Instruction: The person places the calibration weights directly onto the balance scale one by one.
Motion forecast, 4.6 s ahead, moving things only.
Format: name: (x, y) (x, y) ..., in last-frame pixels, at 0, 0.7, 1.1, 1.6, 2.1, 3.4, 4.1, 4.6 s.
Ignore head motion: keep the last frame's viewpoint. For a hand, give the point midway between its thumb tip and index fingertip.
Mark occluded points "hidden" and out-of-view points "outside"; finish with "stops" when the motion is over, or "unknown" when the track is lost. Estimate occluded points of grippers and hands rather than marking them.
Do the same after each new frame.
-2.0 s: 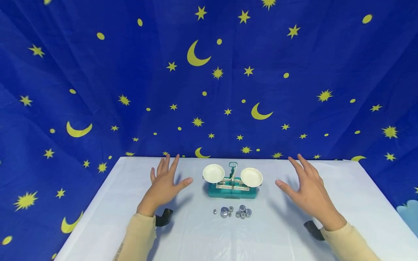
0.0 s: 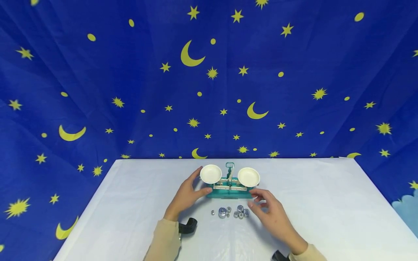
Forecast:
silver calibration weight: (246, 212) (246, 212) (246, 212) (246, 212) (246, 213) (249, 205) (251, 192) (250, 185)
left hand: (205, 178) (208, 184) stops
right hand: (247, 198) (244, 209) (244, 212) (244, 213) (245, 213) (248, 205) (250, 191) (250, 184)

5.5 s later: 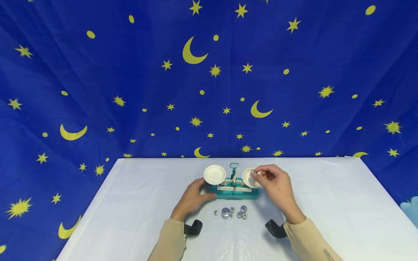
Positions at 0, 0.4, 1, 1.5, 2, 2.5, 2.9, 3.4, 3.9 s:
right hand: (252, 173) (253, 172) (252, 172) (252, 173) (252, 173) (254, 170) (252, 172) (246, 178) (240, 189)

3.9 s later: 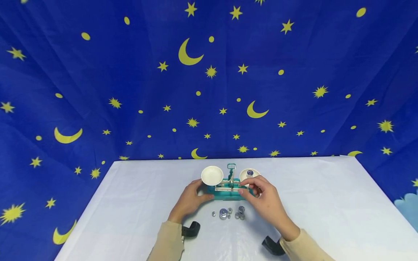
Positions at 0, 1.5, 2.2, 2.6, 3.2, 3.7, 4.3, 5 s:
silver calibration weight: (241, 210) (241, 210) (241, 209) (241, 209) (241, 209) (241, 209) (243, 204) (248, 196)
right hand: (238, 189) (236, 208) (237, 210) (239, 210) (238, 209) (238, 209) (240, 205) (245, 196)

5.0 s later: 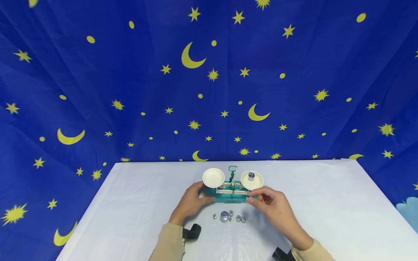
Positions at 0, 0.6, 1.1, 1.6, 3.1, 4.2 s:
silver calibration weight: (250, 198) (251, 191) (253, 188) (255, 185) (257, 181) (257, 181)
right hand: (246, 198) (249, 191) (251, 187) (254, 184) (255, 180) (257, 179)

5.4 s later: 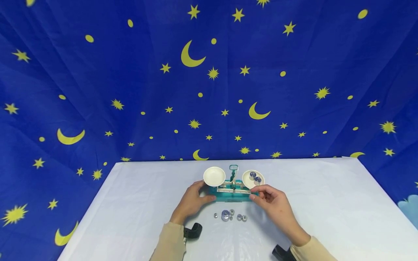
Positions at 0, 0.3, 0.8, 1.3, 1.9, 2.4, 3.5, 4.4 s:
right hand: (248, 195) (244, 201) (239, 211) (238, 214) (240, 217) (241, 219) (241, 218) (242, 216)

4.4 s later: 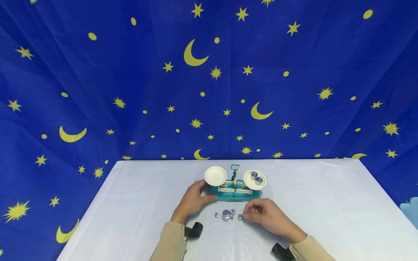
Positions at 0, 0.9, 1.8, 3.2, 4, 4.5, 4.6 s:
small silver calibration weight: (246, 216) (246, 212) (248, 205) (254, 190) (253, 184) stops
right hand: (243, 216) (244, 212) (246, 206) (252, 189) (252, 186) stops

